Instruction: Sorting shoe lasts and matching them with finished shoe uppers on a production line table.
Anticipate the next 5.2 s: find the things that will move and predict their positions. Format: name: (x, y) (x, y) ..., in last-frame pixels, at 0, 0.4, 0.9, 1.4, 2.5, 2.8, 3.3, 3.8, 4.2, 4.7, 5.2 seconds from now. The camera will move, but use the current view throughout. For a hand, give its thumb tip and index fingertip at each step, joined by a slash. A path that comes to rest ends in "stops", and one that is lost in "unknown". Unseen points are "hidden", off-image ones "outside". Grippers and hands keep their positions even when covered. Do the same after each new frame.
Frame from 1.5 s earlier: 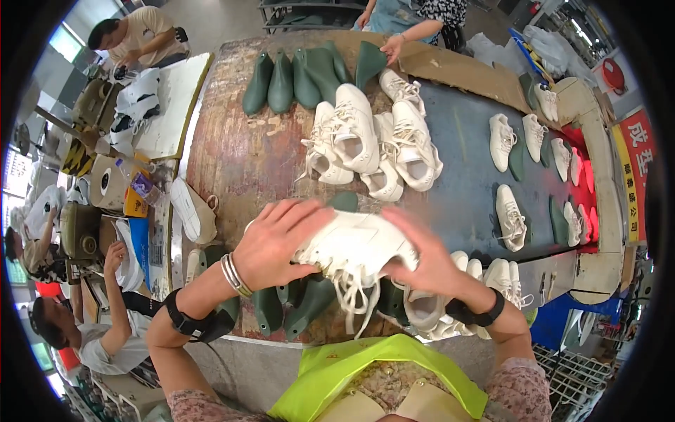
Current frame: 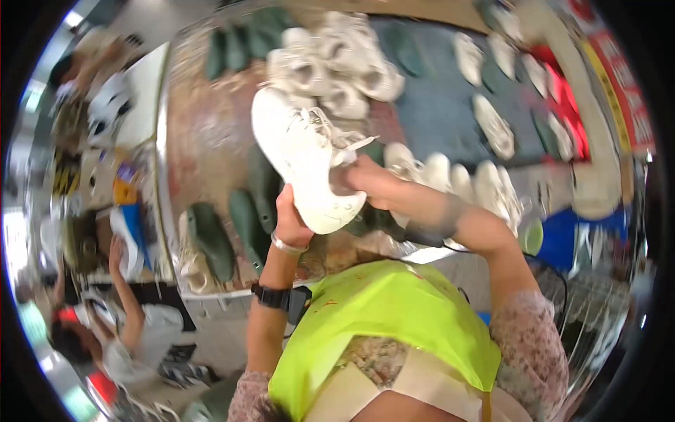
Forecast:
white lace-up sneaker: (306, 158) (440, 196) (431, 190) (430, 181) (429, 192) stops
white lace-up sneaker: (489, 192) (489, 192) (489, 192) (489, 192) (489, 192) (489, 192) (489, 192) (489, 192) (489, 192) (490, 199) (528, 203)
left hand: (285, 177)/(312, 158) (413, 210)/(409, 169) (429, 219)/(445, 189) (441, 217)/(451, 195) (422, 202)/(438, 179) (420, 202)/(436, 178) (423, 198)/(440, 177) stops
right hand: (323, 174)/(317, 164) (456, 216)/(456, 212) (456, 113)/(450, 117) (378, 66)/(377, 61) (515, 227)/(514, 213) (513, 212)/(520, 193) (492, 247)/(491, 228) (482, 246)/(488, 225) (482, 245)/(489, 224) (494, 221)/(493, 219) (532, 212)/(532, 214)

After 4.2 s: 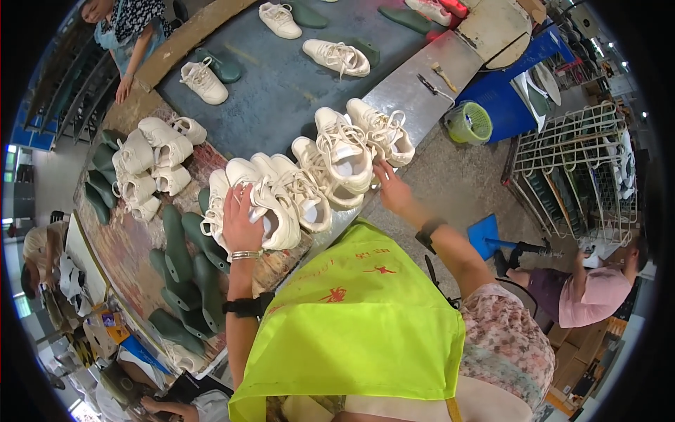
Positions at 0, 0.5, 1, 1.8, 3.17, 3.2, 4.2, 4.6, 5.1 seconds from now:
white lace-up sneaker: (263, 203) (265, 202) (263, 201) (262, 202) (191, 225) (195, 215) (305, 171) stops
white lace-up sneaker: (216, 204) (216, 204) (216, 204) (216, 204) (229, 200) (231, 192) (225, 200) stops
white lace-up sneaker: (343, 150) (346, 146) (420, 105) (397, 101) stops
left hand: (256, 213)/(250, 185) (258, 213)/(253, 183) (259, 215)/(253, 186) (257, 213)/(253, 186) (177, 234)/(156, 216) (178, 232)/(159, 214) (297, 193)/(273, 160) (217, 257)/(206, 267) (258, 263)/(238, 263)
right hand: (385, 190)/(376, 166) (367, 164)/(373, 158) (431, 111)/(436, 112) (355, 209)/(343, 193) (266, 228)/(237, 215) (266, 228)/(237, 214) (304, 117)/(301, 114) (230, 187)/(222, 183) (176, 265)/(197, 241)

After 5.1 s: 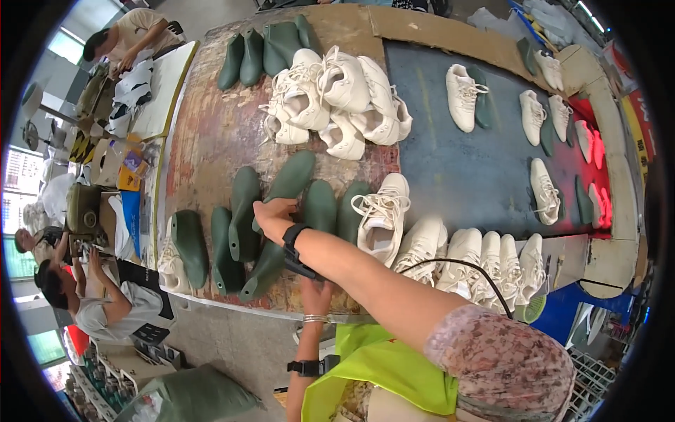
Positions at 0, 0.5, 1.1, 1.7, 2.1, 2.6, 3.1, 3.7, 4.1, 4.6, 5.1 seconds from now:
white lace-up sneaker: (460, 264) (460, 264) (460, 264) (456, 267) (471, 185) (484, 191) (484, 191) (484, 191) (484, 191) hidden hidden
green shoe last: (288, 184) (473, 167) (490, 170) (496, 158) (496, 158) (496, 158) hidden hidden hidden hidden hidden
green shoe last: (308, 35) (308, 35) (308, 35) (308, 35) (308, 35) (308, 35) (300, 38) (407, 53) (425, 85) (419, 89) (419, 89)
left hand: (332, 278)/(313, 259) (316, 259)/(295, 244) (309, 258)/(286, 245) (316, 246)/(294, 231) (308, 254)/(286, 240) (292, 190)/(270, 164) (245, 129)/(237, 122) stops
right hand: (258, 202)/(296, 203) (488, 188)/(477, 183) (493, 182)/(504, 172) (458, 280)/(462, 272) (478, 194)/(478, 188) (442, 135)/(437, 123) (312, 48)/(319, 45) (443, 69)/(432, 74) (440, 95)/(444, 109) (314, 62)/(328, 64) (331, 29)/(340, 30)

